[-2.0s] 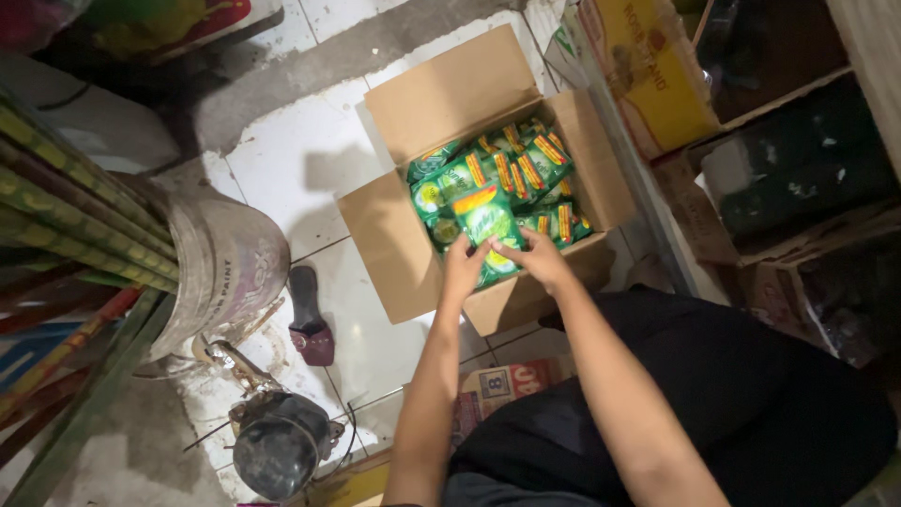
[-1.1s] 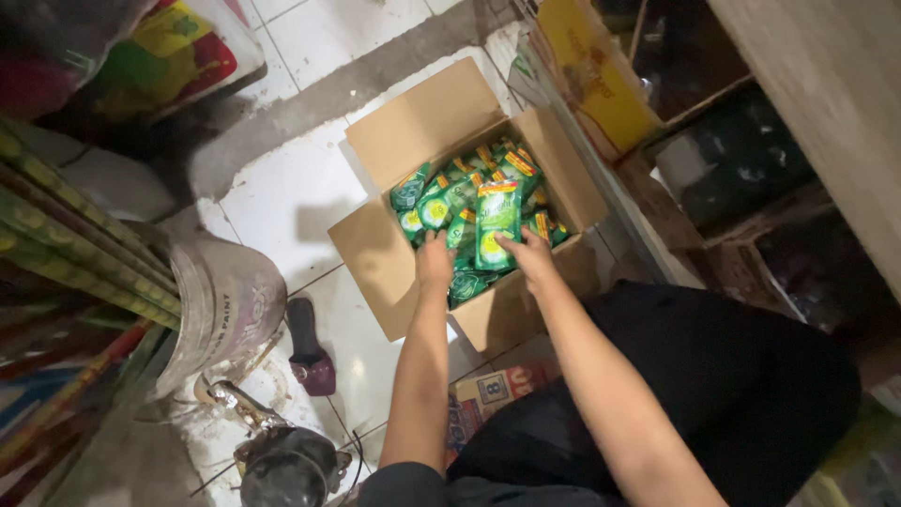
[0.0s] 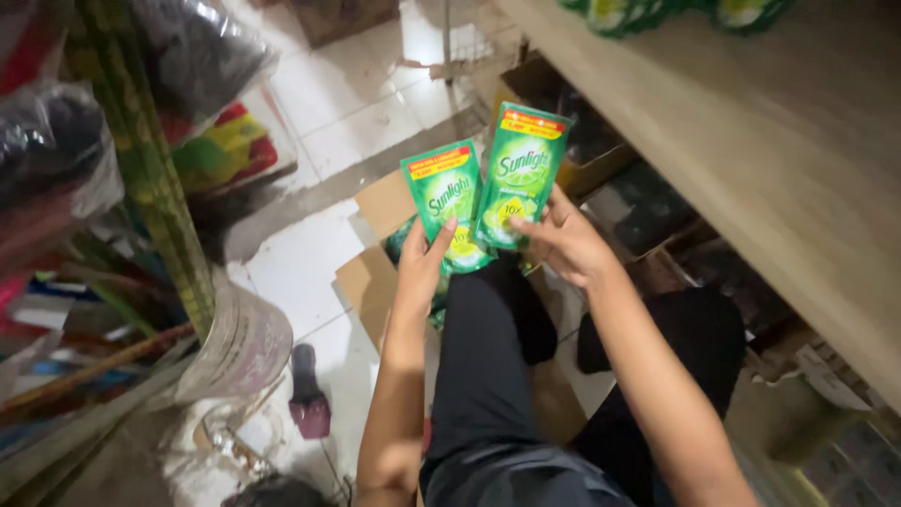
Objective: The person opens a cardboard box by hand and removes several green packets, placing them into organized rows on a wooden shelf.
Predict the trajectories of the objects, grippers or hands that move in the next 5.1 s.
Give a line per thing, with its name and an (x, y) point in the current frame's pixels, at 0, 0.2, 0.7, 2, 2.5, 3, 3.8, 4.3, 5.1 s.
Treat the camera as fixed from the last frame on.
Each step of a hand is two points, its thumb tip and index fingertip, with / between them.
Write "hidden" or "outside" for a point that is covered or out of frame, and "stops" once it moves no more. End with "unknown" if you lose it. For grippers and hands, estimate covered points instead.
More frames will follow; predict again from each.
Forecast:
green Sunlight soap pouch: (521, 176) (565, 171) (684, 120) outside outside outside outside hidden hidden
green Sunlight soap pouch: (448, 206) (492, 198) (578, 149) (622, 105) (679, 34) outside outside hidden hidden
left hand: (454, 223)/(454, 208) (498, 216)/(497, 200) (568, 175)/(569, 158) (606, 131)/(608, 126) (596, 104)/(609, 97) (607, 113)/(629, 120) (595, 157)/(610, 155) (416, 233)/(424, 230) (441, 290)/(441, 276)
right hand: (516, 221)/(517, 175) (543, 231)/(553, 171) (646, 182)/(671, 122) outside (672, 70)/(669, 77) (705, 48)/(727, 42) (710, 40)/(731, 40) unknown

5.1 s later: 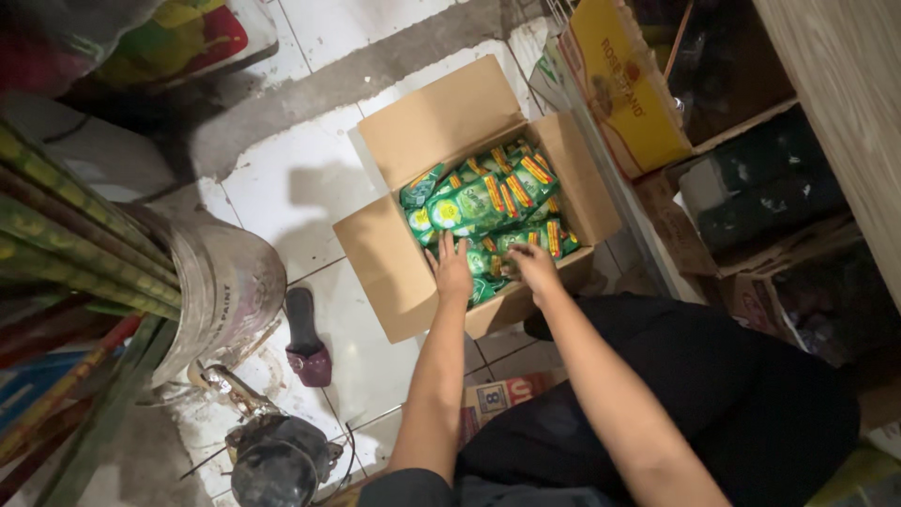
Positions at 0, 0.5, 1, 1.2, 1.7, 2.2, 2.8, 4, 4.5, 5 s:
green Sunlight soap pouch: (480, 259) (491, 235) (513, 240) (510, 241) (502, 238) (499, 298) (532, 305) (557, 315) (562, 314) (711, 334)
green Sunlight soap pouch: (469, 206) (469, 206) (468, 207) (467, 236) (456, 272) (431, 318) (463, 336) (457, 330) (466, 330) (499, 316)
left hand: (459, 257)/(461, 239) (480, 239)/(478, 233) (456, 229)/(446, 198) (458, 252)/(445, 228) (452, 274)/(444, 268) (420, 312)/(424, 296) (460, 342)/(456, 308) (481, 355)/(445, 304) (485, 352)/(457, 300) (516, 368)/(473, 277)
right hand: (511, 252)/(508, 248) (500, 243)/(500, 238) (515, 238)/(517, 235) (512, 241)/(513, 239) (505, 240)/(505, 235) (506, 292)/(495, 282) (524, 327)/(527, 284) (510, 353)/(539, 287) (520, 352)/(552, 283) (668, 336)/(699, 256)

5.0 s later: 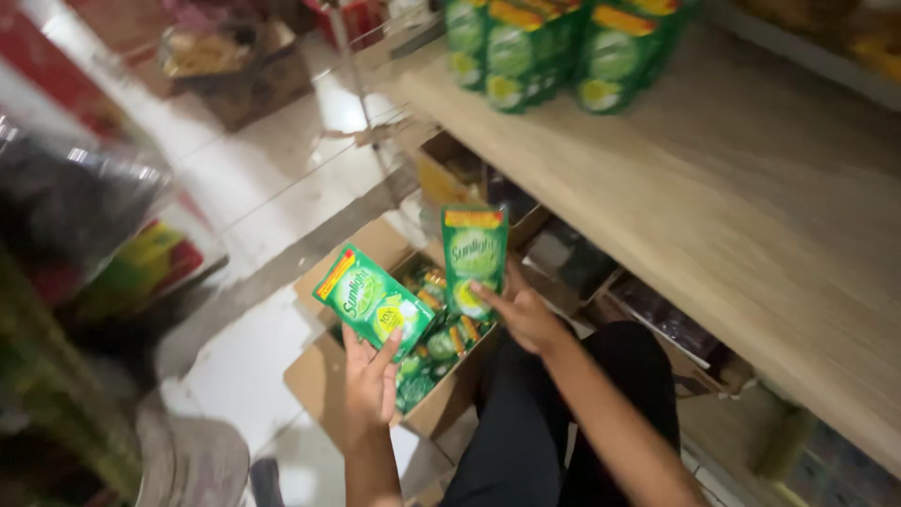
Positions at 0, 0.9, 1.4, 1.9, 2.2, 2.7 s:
green Sunlight soap pouch: (474, 261) (623, 77) (620, 72) (632, 61) stops
green Sunlight soap pouch: (374, 301) (511, 293) (499, 291) (528, 225) (599, 97) (593, 91)
left hand: (401, 336)/(364, 298) (532, 337)/(505, 280) (521, 334)/(494, 279) (521, 257)/(503, 211) (550, 190)/(535, 142) (574, 164)/(563, 123)
right hand: (479, 285)/(487, 244) (600, 114)/(628, 98) (600, 117)/(643, 91) (546, 245)/(538, 239) (593, 124)/(595, 131) (589, 125)/(601, 129)

